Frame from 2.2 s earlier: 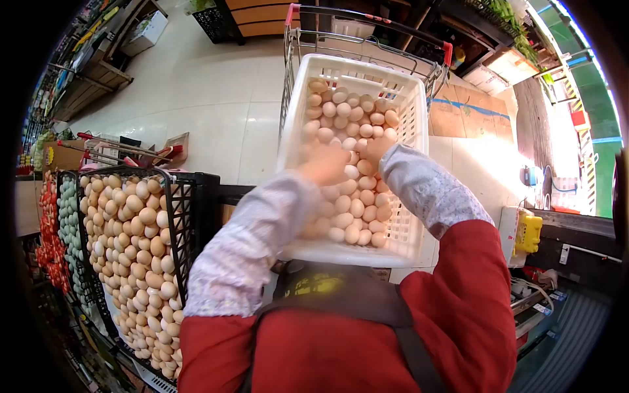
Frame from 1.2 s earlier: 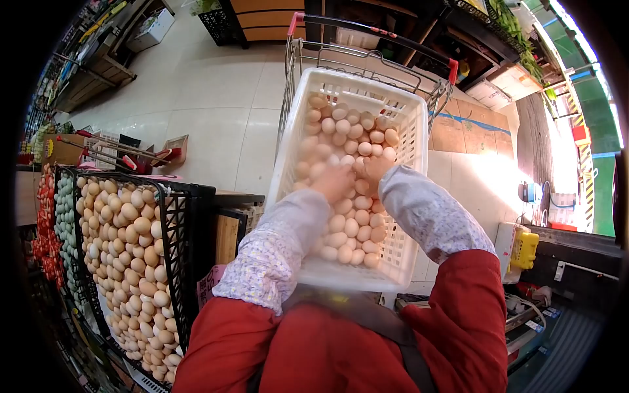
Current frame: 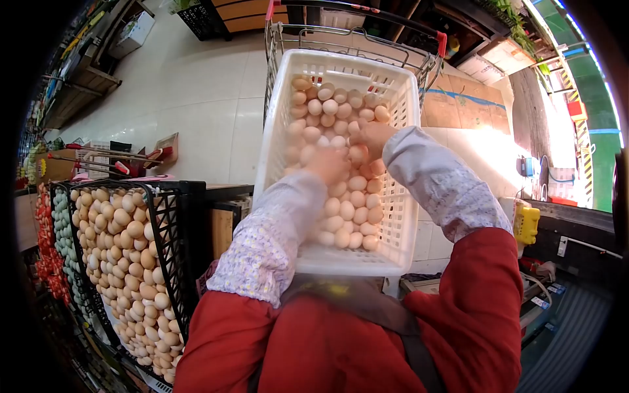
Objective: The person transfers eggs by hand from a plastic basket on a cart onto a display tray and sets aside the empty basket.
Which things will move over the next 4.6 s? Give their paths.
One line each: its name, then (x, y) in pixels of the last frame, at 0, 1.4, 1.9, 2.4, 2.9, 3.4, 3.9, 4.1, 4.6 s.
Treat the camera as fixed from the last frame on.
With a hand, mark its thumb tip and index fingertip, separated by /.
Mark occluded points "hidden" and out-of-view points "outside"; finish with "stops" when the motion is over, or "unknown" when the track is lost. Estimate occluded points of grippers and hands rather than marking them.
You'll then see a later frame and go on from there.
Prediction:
handful of pale eggs: (338, 157) (140, 358) (144, 352) (146, 349) hidden hidden hidden hidden hidden
handful of brown eggs: (358, 143) (126, 325) (126, 326) (122, 328) hidden hidden hidden hidden hidden
left hand: (344, 167)/(343, 165) (145, 359)/(135, 354) (151, 355)/(139, 348) (152, 352)/(138, 345) (146, 292)/(132, 279) (333, 199)/(329, 191) (312, 142)/(308, 132) (311, 137)/(308, 132) (332, 117)/(328, 121)
right hand: (366, 155)/(357, 139) (136, 330)/(132, 328) (142, 333)/(139, 327) (145, 343)/(135, 338) (359, 158)/(364, 145) (361, 154)/(365, 144) (363, 152)/(368, 143) stops

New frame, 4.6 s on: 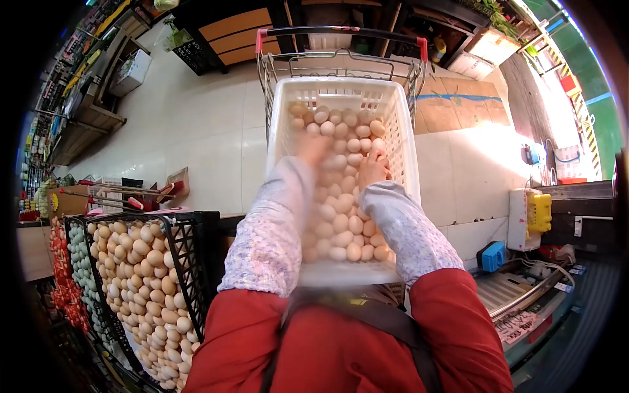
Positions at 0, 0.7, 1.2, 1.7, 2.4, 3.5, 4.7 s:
handful of pale eggs: (320, 140) (326, 132) (328, 133) (284, 160) (158, 345) (145, 369) hidden
handful of brown eggs: (376, 154) (376, 154) (377, 155) (361, 163) (361, 152) (124, 354) hidden
left hand: (330, 138)/(327, 142) (329, 124)/(330, 128) (327, 127)/(332, 129) (276, 159)/(290, 153) (148, 347)/(156, 334) (144, 368)/(146, 372) (103, 354)/(97, 350)
right hand: (363, 167)/(369, 158) (361, 167)/(366, 155) (366, 166)/(370, 157) (342, 163)/(334, 156) (352, 135)/(348, 139) (129, 353)/(125, 349) (212, 140)/(216, 138)

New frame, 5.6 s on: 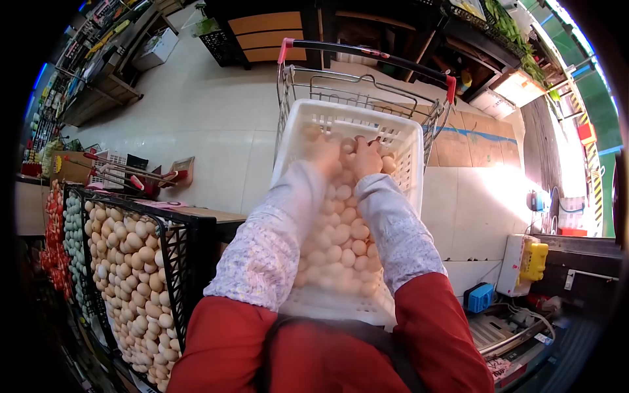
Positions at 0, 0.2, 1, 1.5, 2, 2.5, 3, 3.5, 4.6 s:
handful of pale eggs: (325, 143) (329, 144) (324, 160) (326, 157) (307, 168) (102, 328) (110, 346) (112, 335) hidden
handful of brown eggs: (362, 145) (361, 146) (355, 149) (356, 147) (363, 139) (98, 283) (99, 324) (107, 311) hidden
left hand: (337, 143)/(329, 138) (338, 140)/(325, 135) (320, 155)/(324, 156) (328, 153)/(321, 155) (316, 164)/(321, 172) (104, 335)/(108, 324) (111, 344)/(112, 346) (112, 334)/(113, 336) (71, 311)/(67, 307)
right hand: (347, 155)/(356, 141) (347, 151)/(356, 142) (342, 161)/(350, 141) (342, 158)/(349, 140) (357, 141)/(361, 138) (105, 293)/(89, 272) (103, 328)/(96, 323) (112, 316)/(108, 314) (286, 120)/(296, 118)

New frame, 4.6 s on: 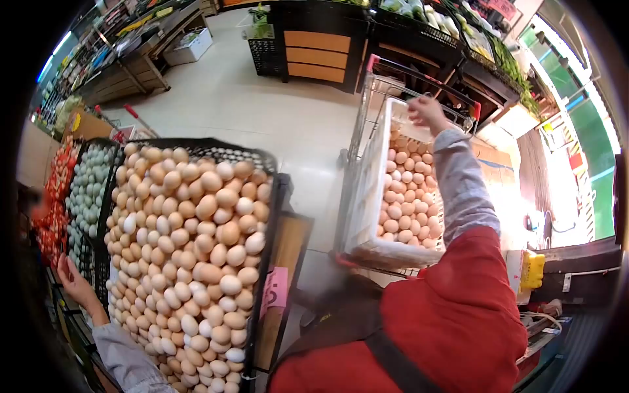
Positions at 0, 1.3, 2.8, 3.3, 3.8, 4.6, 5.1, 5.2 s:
handful of brown eggs: hidden (391, 138) (417, 172) (362, 182) (140, 305) (108, 329) (109, 340) (110, 342)
handful of brown eggs: hidden (400, 125) (407, 126) (395, 139) (402, 142) (88, 269) (105, 329) (107, 328)
left hand: (69, 260)/(65, 253) (393, 133)/(399, 132) (407, 159)/(420, 164) (351, 170)/(356, 164) (131, 300)/(129, 295) (110, 327)/(103, 325) (110, 337)/(108, 336) (113, 342)/(109, 338)
right hand: (403, 103)/(405, 105) (396, 127)/(399, 121) (401, 123)/(407, 123) (380, 145)/(379, 138) (394, 138)/(392, 135) (86, 272)/(86, 260) (109, 334)/(103, 328) (111, 334)/(106, 329)

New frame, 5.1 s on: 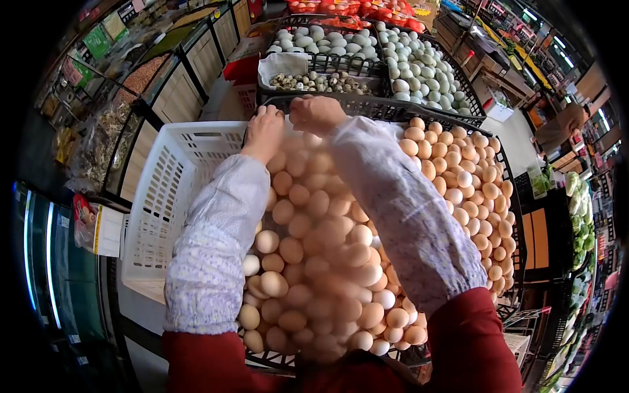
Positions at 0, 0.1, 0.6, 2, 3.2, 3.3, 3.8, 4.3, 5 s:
left hand: (279, 121)/(278, 116) (274, 126)/(276, 118) (277, 122)/(281, 110) (557, 324)/(555, 323) (495, 383)/(489, 384) (494, 382)/(488, 383) (491, 371)/(486, 372) (492, 366)/(486, 369) (500, 367)/(495, 374)
right hand: (295, 125)/(298, 111) (289, 124)/(291, 113) (280, 122)/(282, 116) (512, 374)/(511, 374) (496, 371)/(496, 374) (496, 370)/(497, 374) (492, 371)/(496, 372) (498, 370)/(501, 371) (502, 372)/(499, 371)

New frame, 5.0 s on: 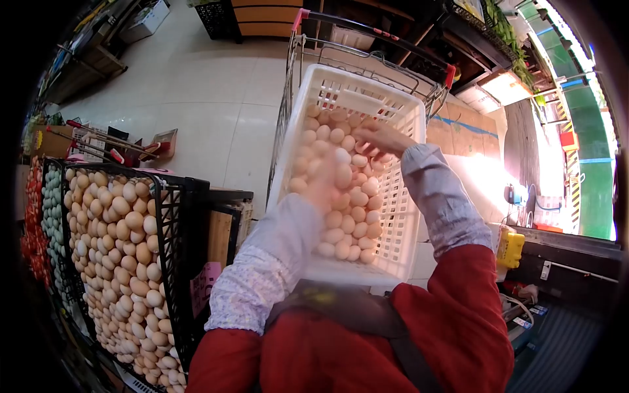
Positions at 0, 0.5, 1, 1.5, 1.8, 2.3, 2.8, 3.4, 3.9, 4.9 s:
white and brown egg pair: (342, 167) (292, 187) (149, 309) (94, 346) (86, 331) (89, 330) (93, 330) (92, 335) hidden hidden
handful of pale eggs: (366, 138) (379, 137) (376, 137) (384, 111) (119, 194) (75, 321) (85, 318) (85, 320) hidden hidden
left hand: (333, 147)/(351, 153) (275, 162)/(301, 168) (134, 301)/(146, 292) (90, 341)/(92, 341) (87, 327)/(85, 329) (91, 328)/(85, 326) (91, 328)/(91, 327) (93, 334)/(90, 330) (79, 336)/(76, 328) (252, 265)/(260, 249)
right hand: (354, 138)/(358, 136) (364, 147)/(363, 134) (363, 141)/(369, 131) (391, 99)/(384, 93) (95, 200)/(115, 169) (73, 327)/(72, 311) (88, 325)/(84, 315) (84, 324)/(81, 312) (57, 304)/(56, 287) (369, 145)/(371, 140)

